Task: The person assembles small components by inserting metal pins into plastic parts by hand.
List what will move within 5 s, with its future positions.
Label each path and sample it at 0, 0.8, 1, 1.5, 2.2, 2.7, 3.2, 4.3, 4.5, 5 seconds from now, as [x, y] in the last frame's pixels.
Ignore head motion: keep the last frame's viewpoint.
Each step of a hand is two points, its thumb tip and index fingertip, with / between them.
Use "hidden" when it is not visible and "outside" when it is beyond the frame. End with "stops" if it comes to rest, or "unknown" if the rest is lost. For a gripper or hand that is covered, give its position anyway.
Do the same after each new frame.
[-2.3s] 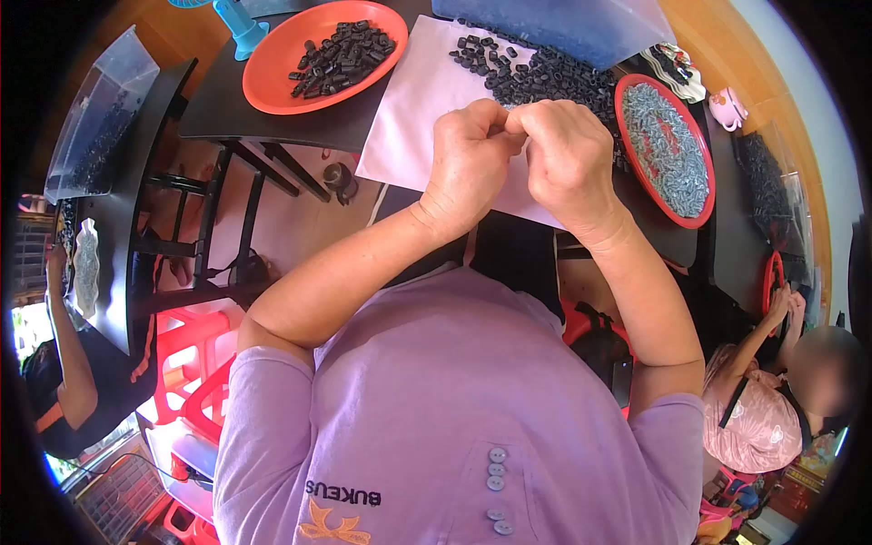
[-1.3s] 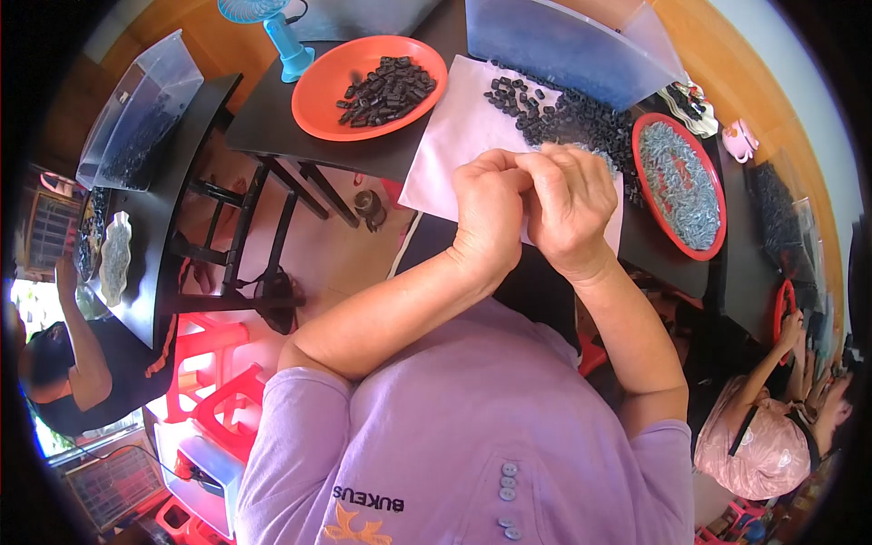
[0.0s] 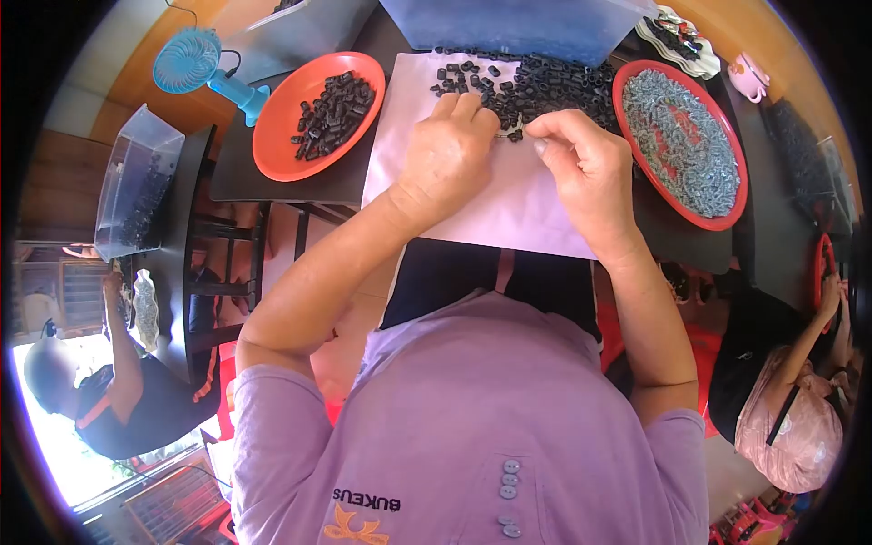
small black plastic part: hidden hidden hidden hidden [472, 130] [472, 133] [495, 165] [459, 163] [458, 163] [468, 178]
left hand: [484, 140]/[489, 133] [499, 144]/[507, 149] [489, 127]/[487, 139] [460, 105]/[466, 92] [458, 135]/[454, 130] [466, 141]/[460, 131] [492, 171]/[492, 173] [456, 167]/[464, 170] [453, 168]/[459, 168] [462, 186]/[465, 182]
right hand: [547, 142]/[538, 132] [521, 158]/[522, 144] [523, 150]/[530, 142] [523, 146]/[531, 140] [525, 149]/[532, 143] [515, 148]/[519, 144] [505, 158]/[503, 158] [486, 140]/[477, 138] [439, 72]/[435, 70] [442, 84]/[438, 81]

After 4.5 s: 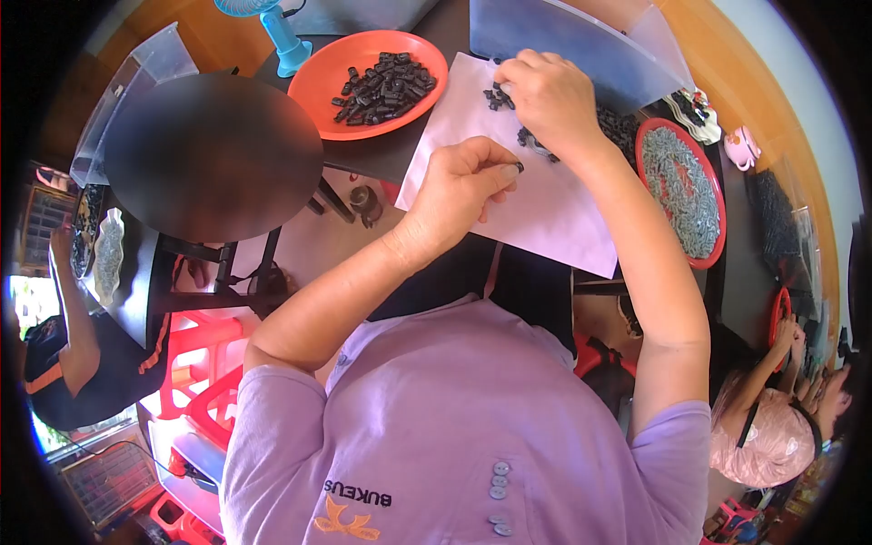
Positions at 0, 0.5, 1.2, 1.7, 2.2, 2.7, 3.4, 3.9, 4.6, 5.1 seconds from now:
small black plastic part: [519, 166] [524, 182] [491, 141] [541, 170] [543, 175] [537, 178] hidden hidden [463, 102] hidden
left hand: [516, 170]/[516, 172] [519, 187]/[519, 185] [481, 146]/[489, 148] [535, 173]/[537, 174] [537, 180]/[541, 179] [527, 180]/[530, 181] [523, 182]/[527, 186] [510, 167]/[523, 166] [455, 113]/[462, 115] [536, 150]/[542, 141]
right hand: [511, 82]/[508, 79] [507, 93]/[504, 89] [510, 99]/[501, 92] [557, 160]/[551, 150] [553, 168]/[550, 160] [557, 176]/[543, 168] [524, 186]/[528, 180] [509, 179]/[512, 161] [567, 156]/[561, 132] [591, 164]/[588, 151]

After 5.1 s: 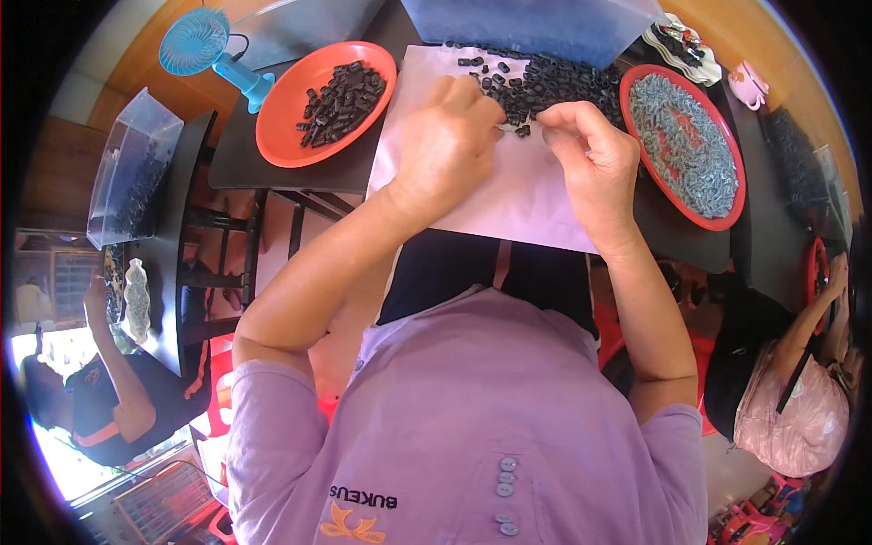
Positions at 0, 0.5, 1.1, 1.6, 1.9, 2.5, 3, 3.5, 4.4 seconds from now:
small black plastic part: hidden hidden hidden [454, 146] [451, 141] [474, 157] [493, 170] [504, 177] [427, 138]
left hand: [495, 130]/[496, 119] [526, 125]/[529, 141] [464, 58]/[464, 55] [442, 140]/[445, 128] [457, 152]/[444, 144] [464, 165]/[462, 153] [489, 175]/[486, 169] [492, 178]/[497, 178] [414, 136]/[428, 143]
right hand: [558, 131]/[548, 118] [541, 140]/[538, 123] [555, 138]/[558, 127] [549, 143]/[550, 131] [545, 146]/[545, 136] [525, 155]/[523, 151] [505, 163]/[499, 155] [515, 188]/[506, 169] [473, 132]/[464, 125]

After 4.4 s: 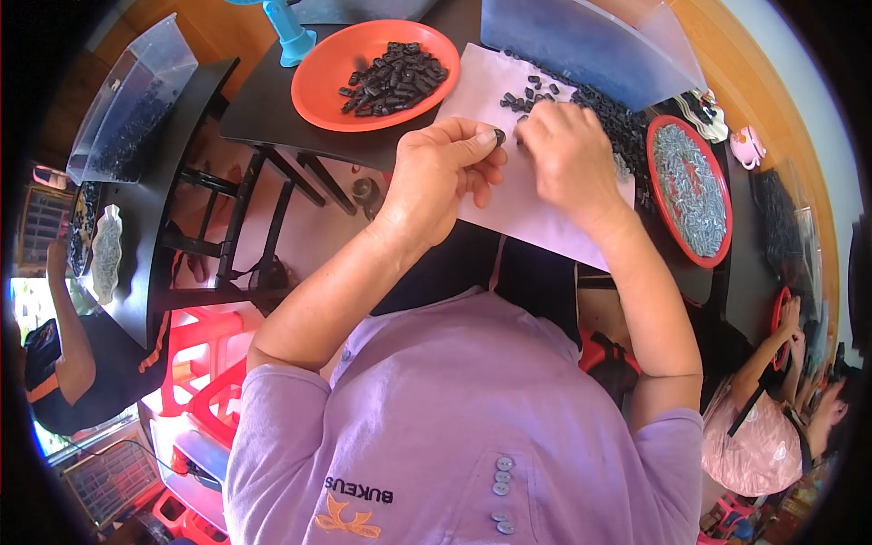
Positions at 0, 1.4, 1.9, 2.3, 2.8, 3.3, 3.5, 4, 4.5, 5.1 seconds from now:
small black plastic part: [499, 136] [490, 122] [483, 110] [524, 122] [542, 152] [541, 153] [545, 159] stops
left hand: [488, 131]/[497, 141] [482, 124]/[492, 125] [476, 112]/[486, 109] [515, 124]/[529, 130] [534, 154]/[540, 153] [534, 155]/[539, 155] [540, 159]/[542, 161] stops
right hand: [533, 143]/[526, 133] [528, 160]/[525, 152] [521, 159]/[521, 156] [511, 205]/[508, 199] [581, 155]/[570, 147] [564, 147]/[555, 145] [566, 152]/[555, 148] [564, 157]/[551, 149] [562, 150]/[553, 140] [558, 154]/[554, 142]

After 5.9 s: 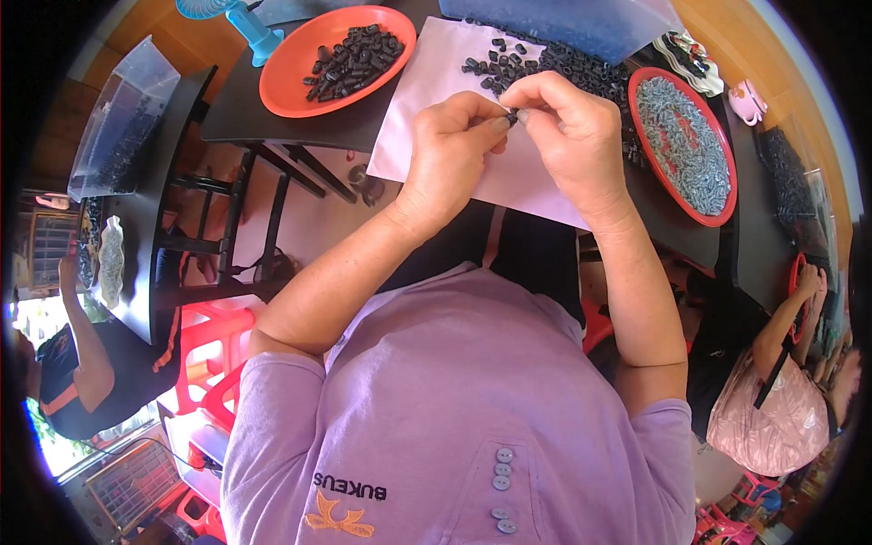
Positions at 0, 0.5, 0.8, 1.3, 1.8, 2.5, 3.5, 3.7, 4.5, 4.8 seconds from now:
small black plastic part: [511, 119] [511, 115] [512, 120] [513, 129] [514, 139] hidden hidden hidden hidden hidden
left hand: [505, 123]/[508, 125] [506, 123]/[507, 127] [504, 125]/[503, 130] [507, 130]/[509, 137] [514, 138]/[513, 143] [496, 140]/[507, 136] [414, 63]/[412, 51] [502, 107]/[504, 96] [540, 121]/[553, 113] [539, 123]/[551, 115]
right hand: [535, 108]/[516, 100] [530, 116]/[526, 104] [520, 123]/[505, 117] [516, 125]/[507, 124] [525, 124]/[516, 120] [496, 151]/[490, 132] [568, 117]/[553, 109] [598, 110]/[591, 100] [626, 139]/[623, 132] [624, 137]/[621, 128]

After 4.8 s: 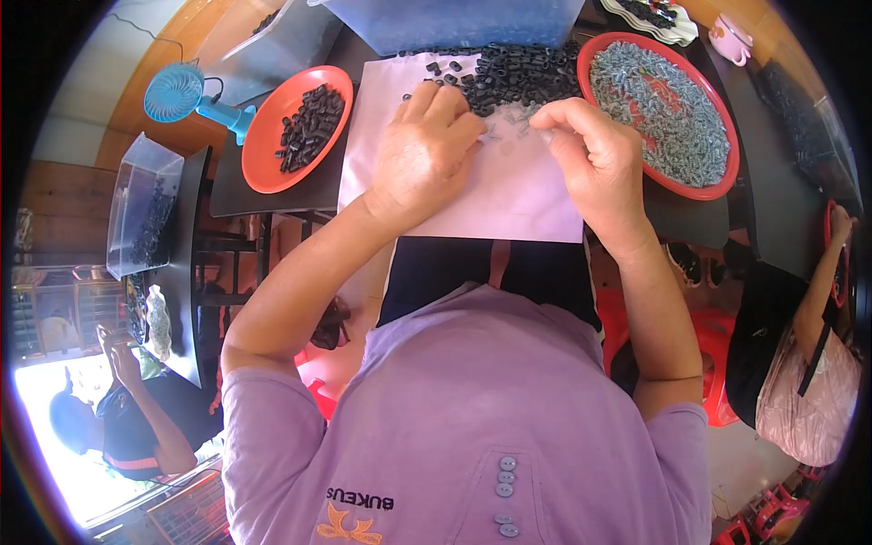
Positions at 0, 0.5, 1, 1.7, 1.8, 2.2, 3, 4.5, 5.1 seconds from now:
small black plastic part: hidden hidden hidden hidden hidden hidden [428, 112] [501, 160] [437, 164]
small clear plastic piece: hidden [512, 110] [499, 121] [502, 130] [508, 130] [517, 136] [496, 151] [528, 164] [512, 148]
left hand: [471, 143]/[479, 132] [500, 128]/[496, 122] [483, 130]/[483, 116] [494, 148]/[487, 137] [483, 140]/[483, 126] [412, 133]/[410, 125] [425, 121]/[434, 101] [499, 175]/[498, 162] [426, 164]/[419, 156]
right hand: [557, 131]/[546, 123] [523, 115]/[516, 101] [518, 116]/[507, 96] [515, 115]/[509, 95] [520, 116]/[516, 94] [529, 127]/[525, 103] [504, 144]/[500, 125] [538, 149]/[533, 128] [523, 138]/[521, 120]

